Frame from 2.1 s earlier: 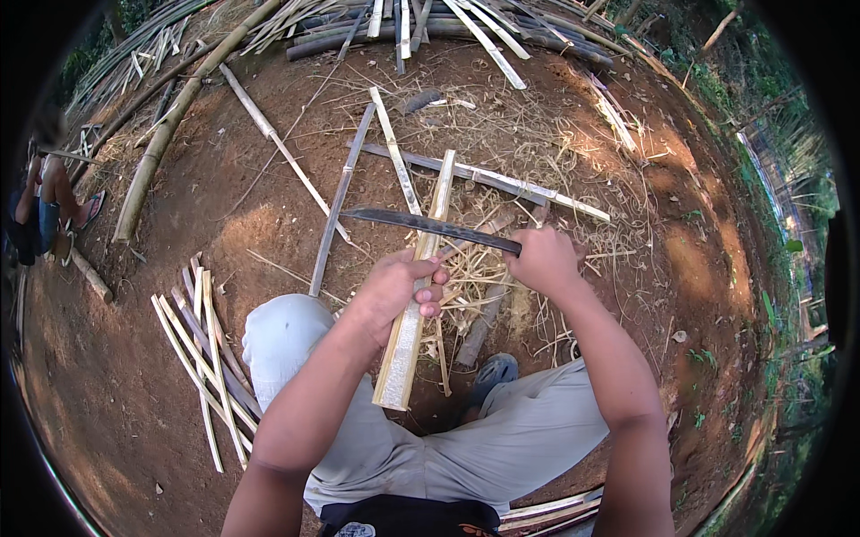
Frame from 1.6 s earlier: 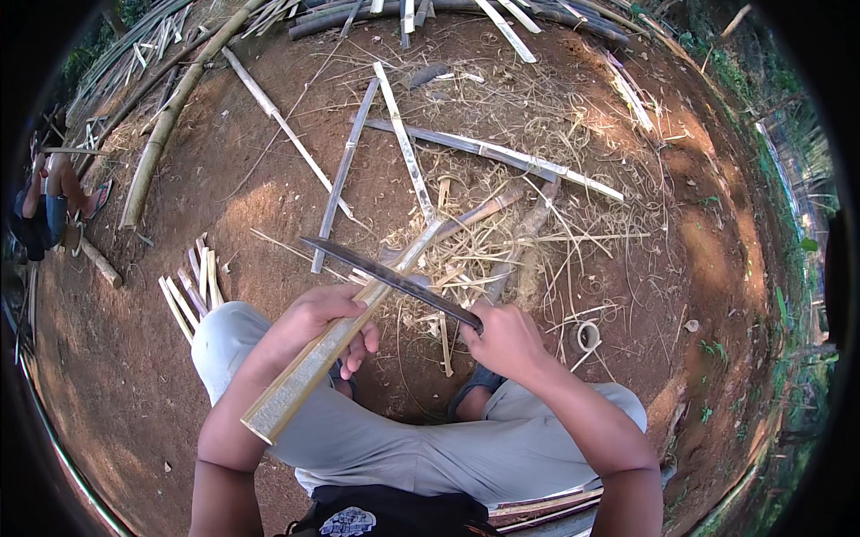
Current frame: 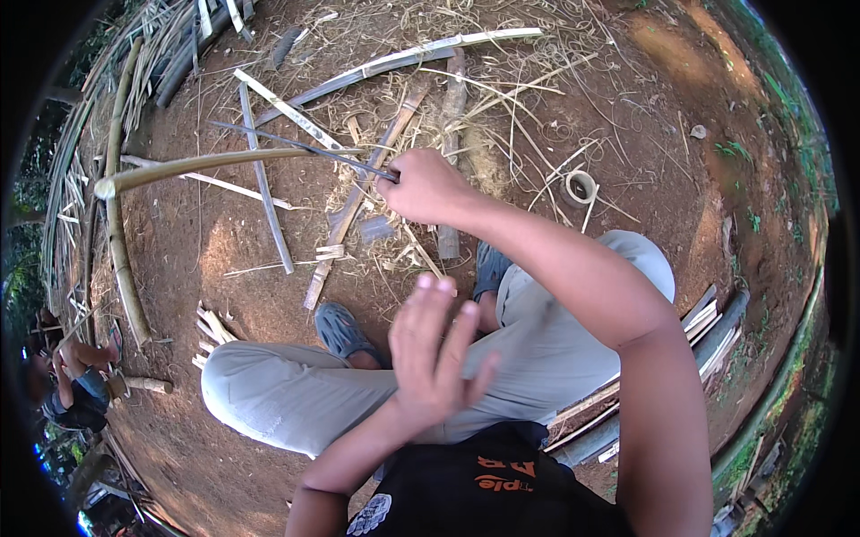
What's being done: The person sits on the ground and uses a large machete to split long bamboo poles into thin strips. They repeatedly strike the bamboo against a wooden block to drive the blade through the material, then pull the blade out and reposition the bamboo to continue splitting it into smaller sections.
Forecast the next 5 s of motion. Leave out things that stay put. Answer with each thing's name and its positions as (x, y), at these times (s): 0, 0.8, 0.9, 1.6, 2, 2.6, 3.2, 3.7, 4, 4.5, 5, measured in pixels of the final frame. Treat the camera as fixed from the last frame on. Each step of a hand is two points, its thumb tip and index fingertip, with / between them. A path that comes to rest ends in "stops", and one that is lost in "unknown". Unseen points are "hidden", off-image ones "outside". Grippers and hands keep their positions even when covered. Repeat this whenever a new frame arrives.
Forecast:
machete: (320, 152) (319, 188) (318, 200) (301, 203) (288, 222) (287, 219) (267, 271) (306, 219) (283, 238) (287, 225) (291, 220)
pale split bamboo strip: (249, 156) (273, 218) (285, 239) (133, 287) (193, 231) (210, 221) (196, 225) (198, 218) (205, 221) (219, 210) (221, 218)
left hand: (499, 363)/(478, 317) (313, 358)/(264, 304) (195, 422)/(159, 323) (81, 425)/(116, 339) (97, 383)/(149, 347) (101, 368)/(151, 336) (91, 356)/(136, 329) (102, 341)/(142, 317) (109, 363)/(153, 330) (111, 371)/(164, 332) (113, 381)/(162, 341)
right hand: (380, 185)/(397, 195) (388, 208)/(401, 212) (389, 218)/(403, 222) (345, 259)/(362, 269) (340, 274)/(354, 277) (341, 275)/(354, 274) (337, 288)/(355, 298) (351, 271)/(366, 279) (342, 286)/(357, 288) (340, 286)/(353, 289) (342, 284)/(350, 280)

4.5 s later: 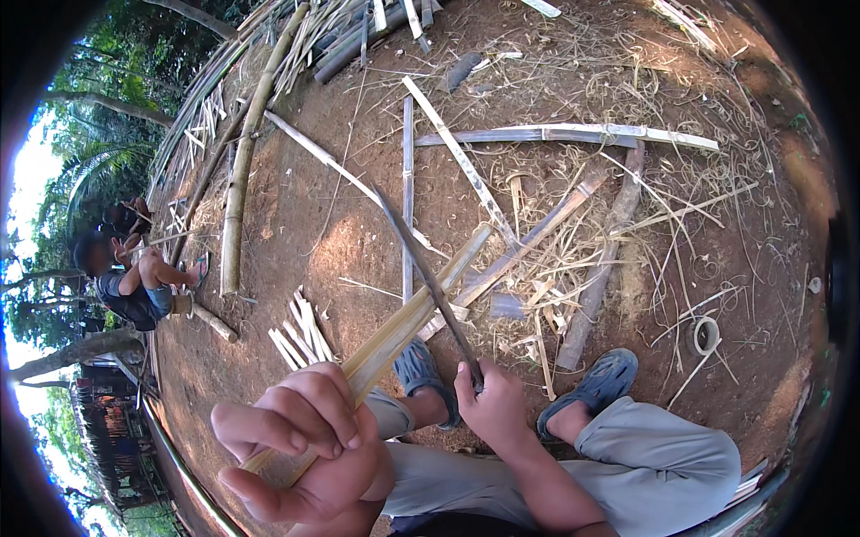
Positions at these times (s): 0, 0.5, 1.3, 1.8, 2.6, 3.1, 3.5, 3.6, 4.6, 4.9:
machete: (433, 286) (439, 286) (454, 290) (451, 285) (418, 323) (427, 334) (398, 342) (419, 339) (347, 353) (373, 350)
pale split bamboo strip: (396, 332) (396, 342) (368, 322) (338, 309) (279, 406) (353, 394) (359, 382) (363, 383) (353, 350) (356, 349)
left hand: (218, 475)/(293, 452) (212, 470)/(286, 453) (183, 406)/(248, 402) (192, 353)/(242, 351) (95, 471)/(139, 483) (111, 445)/(164, 456) (116, 438)/(173, 444) (123, 446)/(182, 451) (116, 362)/(169, 379) (122, 351)/(169, 368)
right hand: (462, 372)/(472, 378) (466, 373)/(474, 369) (474, 370)/(482, 375) (485, 362)/(492, 369) (463, 405)/(466, 370) (458, 425)/(462, 391) (445, 436)/(445, 401) (451, 421)/(454, 386) (457, 415)/(455, 381) (454, 413)/(453, 380)

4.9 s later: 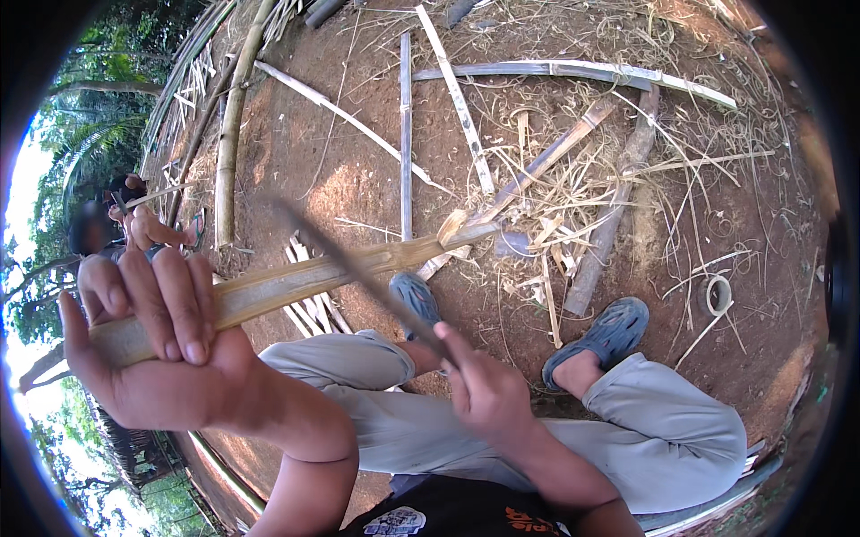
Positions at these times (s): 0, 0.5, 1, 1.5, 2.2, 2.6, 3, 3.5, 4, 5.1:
machete: (370, 282) (405, 271) (456, 261) (510, 242) (523, 252) (448, 258) (422, 256) (377, 263) (412, 239) (405, 257)
pale split bamboo strip: (336, 270) (336, 262) (320, 272) (216, 300) (236, 285) (238, 290) (254, 307) (295, 311) (265, 282) (344, 321)
left hand: (68, 294)/(114, 307) (75, 283)/(118, 292) (71, 294)/(118, 304) (77, 270)/(121, 276) (93, 265)/(124, 269) (103, 270)/(135, 276) (101, 314)/(139, 313) (88, 353)/(138, 354) (85, 309)/(128, 309) (84, 386)/(135, 406)
right hand: (459, 354)/(458, 316) (475, 334)/(481, 311) (490, 321)/(493, 311) (517, 306)/(524, 308) (527, 311)/(529, 319) (459, 338)/(464, 323) (445, 353)/(440, 345) (437, 359)/(428, 352) (456, 345)/(450, 342) (452, 364)/(451, 353)

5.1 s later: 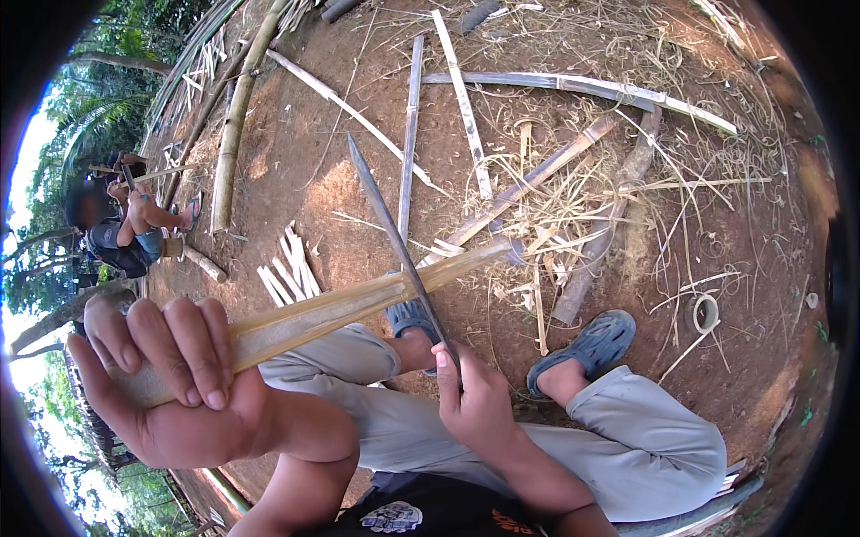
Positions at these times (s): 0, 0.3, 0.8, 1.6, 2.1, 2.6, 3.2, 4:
machete: (403, 255) (403, 251) (366, 273) (368, 279) (461, 281) (494, 264) (517, 279) (489, 266)
pale split bamboo strip: (349, 303) (338, 315) (333, 328) (343, 321) (343, 296) (337, 282) (340, 276) (327, 275)
left hand: (76, 343)/(127, 370) (79, 346)/(130, 372) (76, 365)/(133, 394) (82, 362)/(138, 394) (91, 307)/(131, 349) (97, 279)/(130, 314) (95, 272)/(125, 300) (102, 266)/(132, 298)
right hand: (441, 363)/(441, 352) (434, 372)/(436, 359) (434, 376)/(439, 370) (441, 364)/(447, 359) (475, 335)/(482, 335) (494, 322)/(504, 323) (503, 324)/(508, 330) (506, 321)/(511, 335)

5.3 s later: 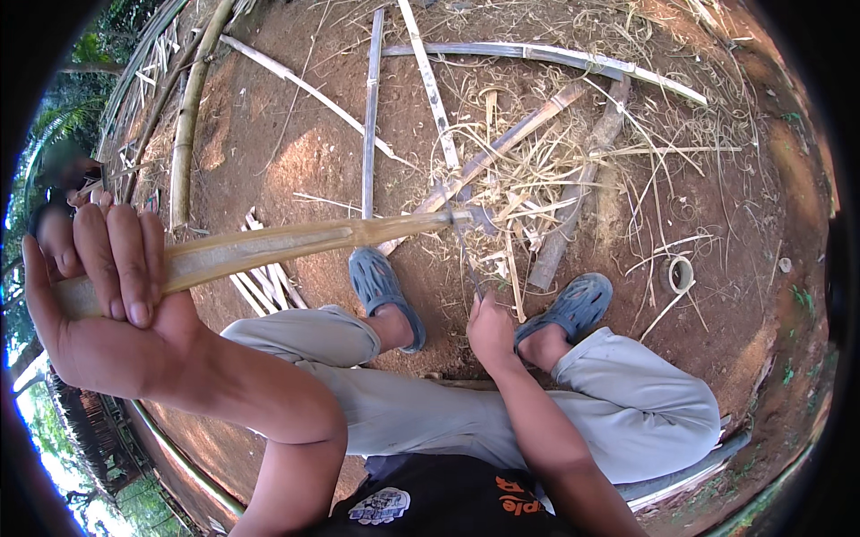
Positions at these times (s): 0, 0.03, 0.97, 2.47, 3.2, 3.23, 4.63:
machete: (461, 246) (479, 254) (456, 254) hidden (428, 263) stops
pale split bamboo strip: (282, 243) (289, 234) (146, 254) (305, 325) (240, 270) stops
brownish split bamboo strip: (484, 160) (484, 160) hidden hidden (463, 176) (458, 175) (432, 70)
right hand: (482, 297)/(487, 308) (484, 298)/(489, 309) (493, 286)/(499, 298) (499, 301)/(510, 291) (472, 193)/(483, 198) (471, 191)/(482, 197) (481, 68)/(483, 75)

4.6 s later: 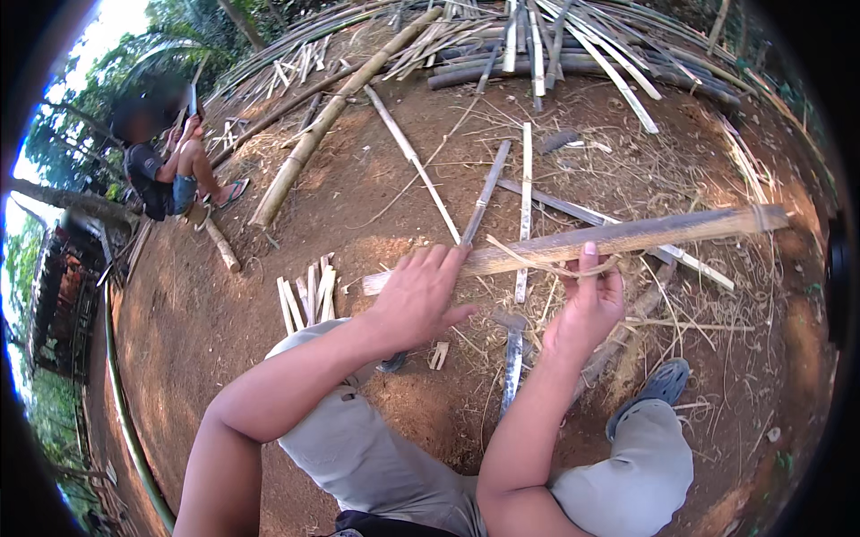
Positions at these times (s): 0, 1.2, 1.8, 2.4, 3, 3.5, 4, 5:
machete: (512, 369) (512, 369) (512, 369) (512, 369) (512, 369) (512, 369) (485, 379) (506, 320)
brownish split bamboo strip: (571, 246) (477, 295) (454, 268) (364, 254) (244, 261) (297, 167) (367, 277) (343, 195)
left hand: (466, 298)/(457, 259) (419, 299)/(394, 301) (474, 386)/(443, 357) (229, 196)/(283, 193) (158, 176)/(203, 195) (294, 147)/(348, 184) (298, 147)/(343, 180) (328, 159)/(384, 194)
right hand: (587, 246)/(584, 249) (548, 284)/(546, 284) (537, 284)/(525, 284) (486, 299)/(471, 300) (607, 340)/(615, 349) (498, 404)/(518, 377) (499, 430)/(521, 421) (537, 385)/(538, 383)

